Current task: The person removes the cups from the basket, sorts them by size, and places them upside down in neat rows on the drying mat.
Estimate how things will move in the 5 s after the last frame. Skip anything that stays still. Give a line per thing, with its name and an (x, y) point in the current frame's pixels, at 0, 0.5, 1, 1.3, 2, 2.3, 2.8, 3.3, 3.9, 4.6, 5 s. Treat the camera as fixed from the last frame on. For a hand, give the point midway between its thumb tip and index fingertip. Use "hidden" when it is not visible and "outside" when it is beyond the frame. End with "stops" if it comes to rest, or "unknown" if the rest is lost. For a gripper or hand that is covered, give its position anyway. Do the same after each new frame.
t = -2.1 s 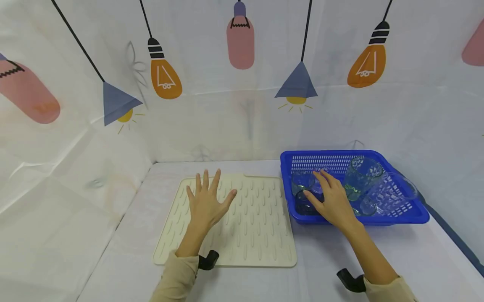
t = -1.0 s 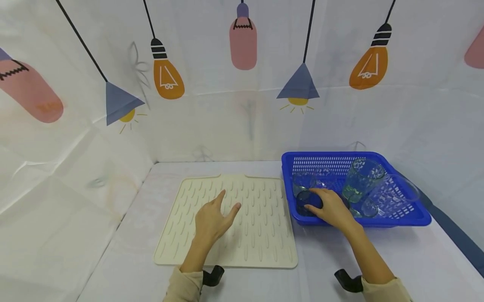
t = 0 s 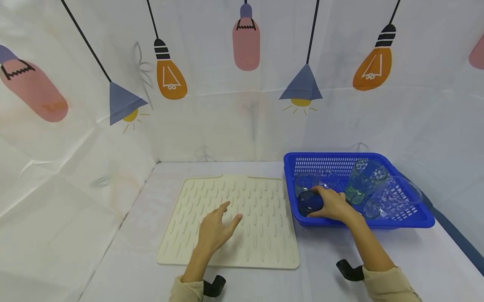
small smoky gray glass: (310, 202) (311, 201) (312, 190) (306, 188) (286, 194) (282, 194) (278, 195) (273, 196) (271, 196) (270, 190) (270, 190)
left hand: (235, 212) (239, 211) (247, 205) (254, 201) (270, 195) (276, 194) (277, 197) (279, 198) (275, 197) (257, 187) (259, 188)
right hand: (312, 205) (313, 203) (313, 192) (308, 186) (287, 193) (283, 194) (279, 196) (275, 198) (276, 198) (287, 195) (282, 192)

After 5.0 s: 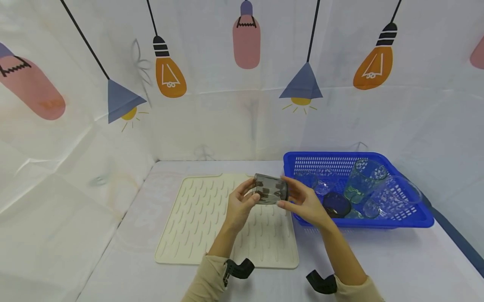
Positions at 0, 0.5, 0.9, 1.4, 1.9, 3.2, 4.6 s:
small smoky gray glass: (270, 190) (272, 191) (269, 190) (260, 190) (246, 188) (202, 187) (188, 188)
left hand: (258, 187) (256, 193) (231, 215) (183, 237) (165, 242) (161, 241) (160, 241)
right hand: (282, 192) (279, 193) (276, 190) (266, 190) (252, 186) (205, 184) (185, 182)

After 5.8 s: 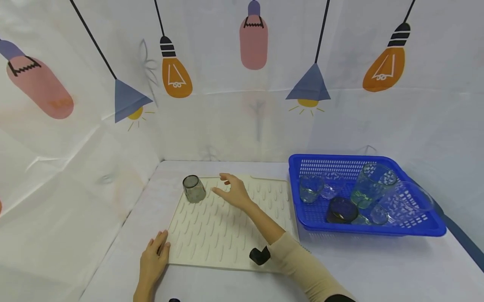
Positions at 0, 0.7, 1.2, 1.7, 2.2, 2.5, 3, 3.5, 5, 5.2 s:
right hand: (215, 183) (244, 185) (265, 188) (283, 190) (310, 195) (322, 198) (344, 199) (347, 205) (362, 212) (361, 213)

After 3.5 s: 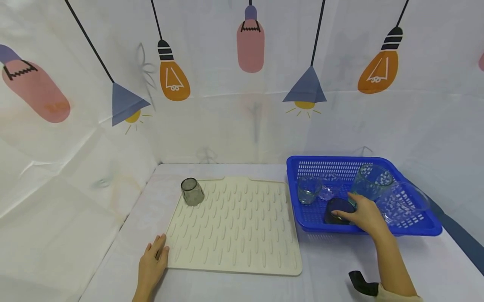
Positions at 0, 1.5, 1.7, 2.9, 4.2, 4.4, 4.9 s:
small pale green glass: hidden (353, 216) (353, 216) (353, 195) (311, 204) (304, 202) (289, 202)
left hand: (163, 245) (162, 244) (162, 244) (163, 244) (206, 219) (215, 216) (242, 209)
right hand: (345, 206) (359, 213) (358, 213) (365, 192) (314, 201) (306, 201) (290, 202)

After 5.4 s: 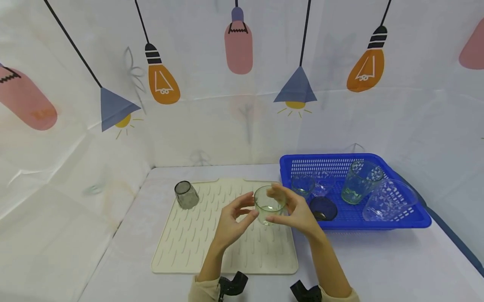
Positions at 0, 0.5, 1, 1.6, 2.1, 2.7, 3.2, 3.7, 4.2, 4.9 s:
small pale green glass: (269, 204) (265, 205) (260, 206) (260, 206) (261, 204) (262, 205) (263, 201) (254, 199) (241, 194) (221, 196)
left hand: (257, 205) (262, 206) (263, 204) (258, 205) (252, 204) (251, 207) (230, 227) (181, 243) (161, 253) (158, 253)
right hand: (271, 203) (267, 206) (264, 208) (267, 210) (270, 209) (269, 208) (271, 201) (264, 197) (248, 192) (223, 193)

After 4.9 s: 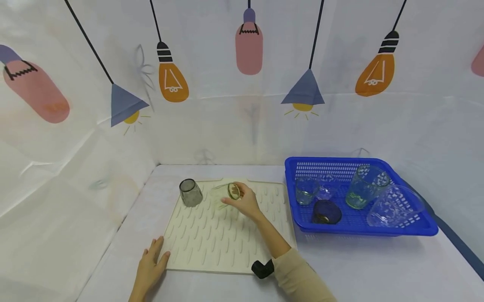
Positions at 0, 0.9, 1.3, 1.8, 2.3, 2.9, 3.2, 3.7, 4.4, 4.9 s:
small pale green glass: (225, 195) (211, 197) stops
right hand: (228, 192) (208, 192) (208, 189) (210, 194) (221, 200) (257, 200) (289, 198) (324, 199) (320, 209) (325, 209)

